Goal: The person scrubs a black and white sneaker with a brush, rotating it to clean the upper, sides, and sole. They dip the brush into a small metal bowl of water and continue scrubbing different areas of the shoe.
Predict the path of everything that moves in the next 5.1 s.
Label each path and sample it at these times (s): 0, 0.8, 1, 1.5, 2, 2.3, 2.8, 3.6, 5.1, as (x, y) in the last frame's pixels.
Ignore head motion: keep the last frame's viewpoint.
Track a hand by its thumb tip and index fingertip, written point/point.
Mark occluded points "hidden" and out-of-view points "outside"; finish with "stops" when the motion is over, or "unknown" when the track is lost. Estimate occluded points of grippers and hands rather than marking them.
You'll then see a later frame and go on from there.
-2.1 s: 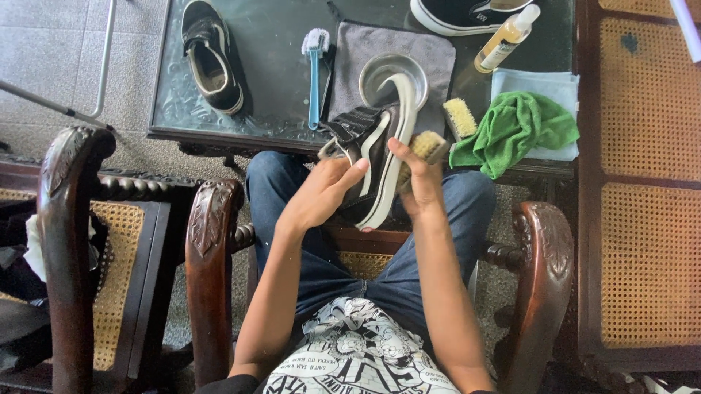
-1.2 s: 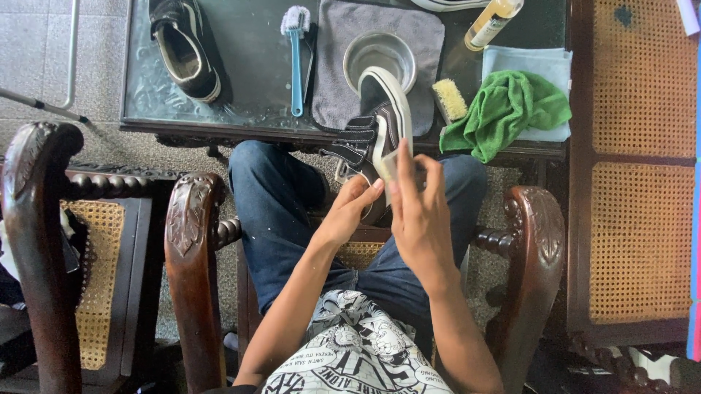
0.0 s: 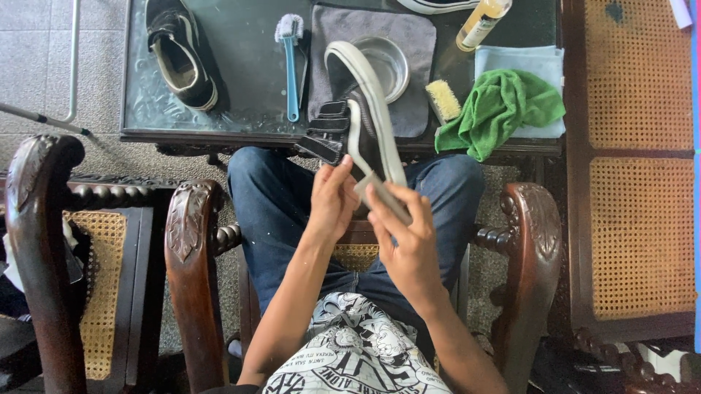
black and white velcro-strap sneaker: (356, 123) (352, 105) (335, 106) (335, 127) (313, 114) (322, 104) (346, 115) (333, 133) (355, 142)
wooden scrub brush with pale bristles: (383, 201) (390, 200) (385, 210) (391, 210) (389, 203) (382, 195) (399, 183) (419, 164) (488, 168)
left hand: (347, 162)/(346, 178) (348, 161)/(351, 147) (326, 147)/(332, 134) (330, 153)/(336, 136) (344, 156)/(327, 147) (366, 172)/(345, 156) (381, 189)/(355, 153) (355, 188)/(347, 145) (347, 197)/(351, 183)
right hand: (372, 213)/(364, 186) (378, 212)/(388, 203) (381, 223)/(393, 226) (374, 215)/(408, 204) (365, 207)/(395, 193) (363, 201)/(379, 191) (390, 189)/(400, 166) (416, 179)/(442, 138) (449, 163)/(467, 147)

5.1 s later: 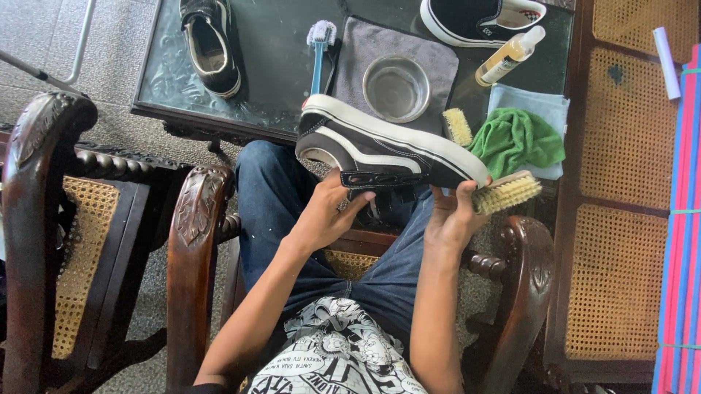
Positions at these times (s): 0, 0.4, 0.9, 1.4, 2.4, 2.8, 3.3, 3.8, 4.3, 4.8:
black and white velcro-strap sneaker: (386, 148) (376, 173) (381, 166) (353, 166) (338, 172) (338, 172) (368, 144) (376, 133) (385, 143) (394, 133)
wooden scrub brush with pale bristles: (506, 193) (492, 187) (488, 193) (463, 201) (435, 220) (377, 248) (409, 122) (417, 102) (419, 116) (439, 99)
left hand: (371, 200)/(378, 187) (389, 237)/(401, 227) (273, 169)/(310, 164) (323, 160)/(340, 159) (314, 159)/(364, 146) (319, 152)/(361, 147) (365, 105)/(374, 88) (346, 74)/(381, 84) (324, 66)/(403, 111) (365, 39)/(431, 98)
right hand: (472, 182)/(487, 171) (469, 175)/(464, 165) (471, 198)/(451, 182) (439, 202)/(445, 200) (427, 243)/(471, 199) (370, 269)/(355, 253) (414, 137)/(401, 99) (426, 115)/(414, 85) (431, 121)/(410, 87) (452, 103)/(432, 73)

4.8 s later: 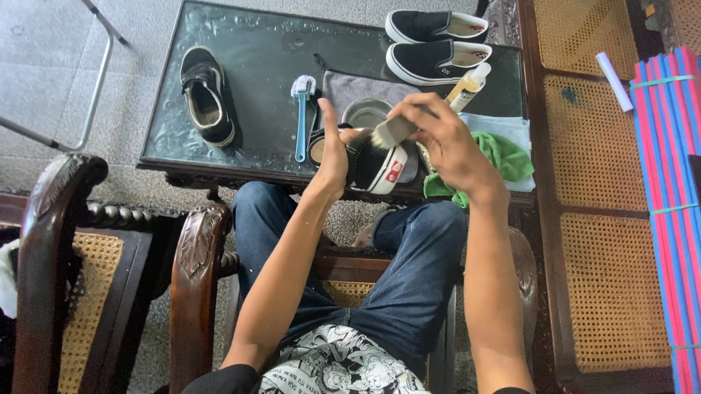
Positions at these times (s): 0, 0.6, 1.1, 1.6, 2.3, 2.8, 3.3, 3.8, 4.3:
black and white velcro-strap sneaker: (364, 160) (370, 163) (363, 165) (384, 147) (375, 147) (367, 175) (369, 192) (367, 179) (358, 157)
wooden scrub brush with pale bristles: (396, 129) (410, 117) (405, 129) (393, 189) (376, 171) (393, 182) (402, 152) (393, 154) (363, 225)
left hand: (328, 90)/(393, 130) (325, 102)/(373, 133) (333, 107)/(393, 133) (312, 98)/(389, 127) (292, 120)/(369, 130) (297, 128)/(398, 148) (288, 124)/(395, 160) (295, 114)/(388, 147) (289, 93)/(371, 127)
right hand: (407, 131)/(387, 110) (411, 119)/(397, 102) (392, 148)/(387, 130) (396, 206)/(387, 202) (371, 193)/(377, 185) (413, 195)/(420, 155) (409, 165)/(407, 138) (395, 177)/(394, 149) (369, 249)/(362, 227)

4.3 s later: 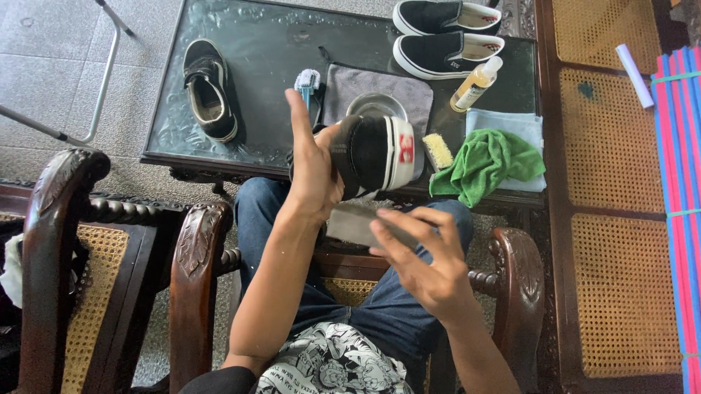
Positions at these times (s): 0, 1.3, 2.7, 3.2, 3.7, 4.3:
black and white velcro-strap sneaker: (364, 155) (357, 178) (349, 198) (340, 194) (327, 177) (325, 193)
wooden scrub brush with pale bristles: (367, 225) (398, 133) (415, 164) (412, 158) (402, 190) (389, 222)
left hand: (292, 88)/(377, 123) (296, 139)/(341, 195) (220, 140)/(289, 196) (210, 148)/(284, 192) (240, 145)/(319, 177) (340, 167)/(319, 198)
right hand: (373, 250)/(366, 229) (411, 139)/(407, 122) (430, 176)/(417, 156) (427, 171)/(416, 151) (418, 213)/(438, 172) (401, 241)/(389, 231)

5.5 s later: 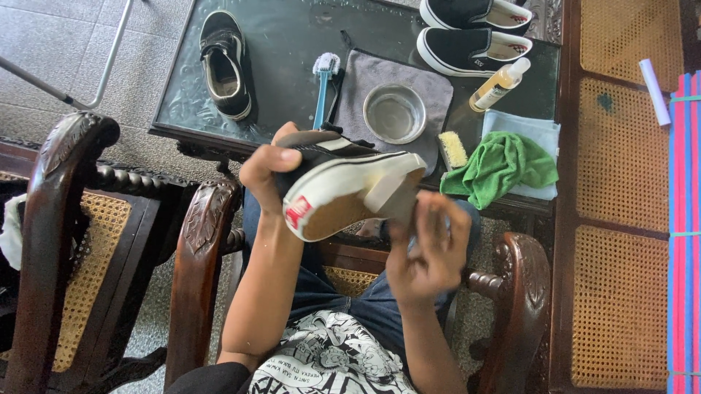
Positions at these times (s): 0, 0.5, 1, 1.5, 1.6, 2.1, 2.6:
black and white velcro-strap sneaker: (345, 184) (351, 181) (332, 179) (318, 173) (316, 171) (356, 161) (357, 183)
wooden scrub brush with pale bristles: (396, 195) (427, 150) (458, 135) (471, 132) stops
left hand: (299, 164)/(295, 167) (306, 143)/(293, 157) (354, 161)/(348, 159) (338, 157)/(344, 144) (350, 166)/(355, 152) (364, 254)/(383, 237) (318, 193)/(334, 160)
right hand: (392, 226)/(423, 201) (423, 171)/(452, 146) (478, 128)/(472, 135) (482, 125)/(488, 136) (470, 129)/(484, 133) (393, 199)/(377, 180) (379, 209)/(375, 185)

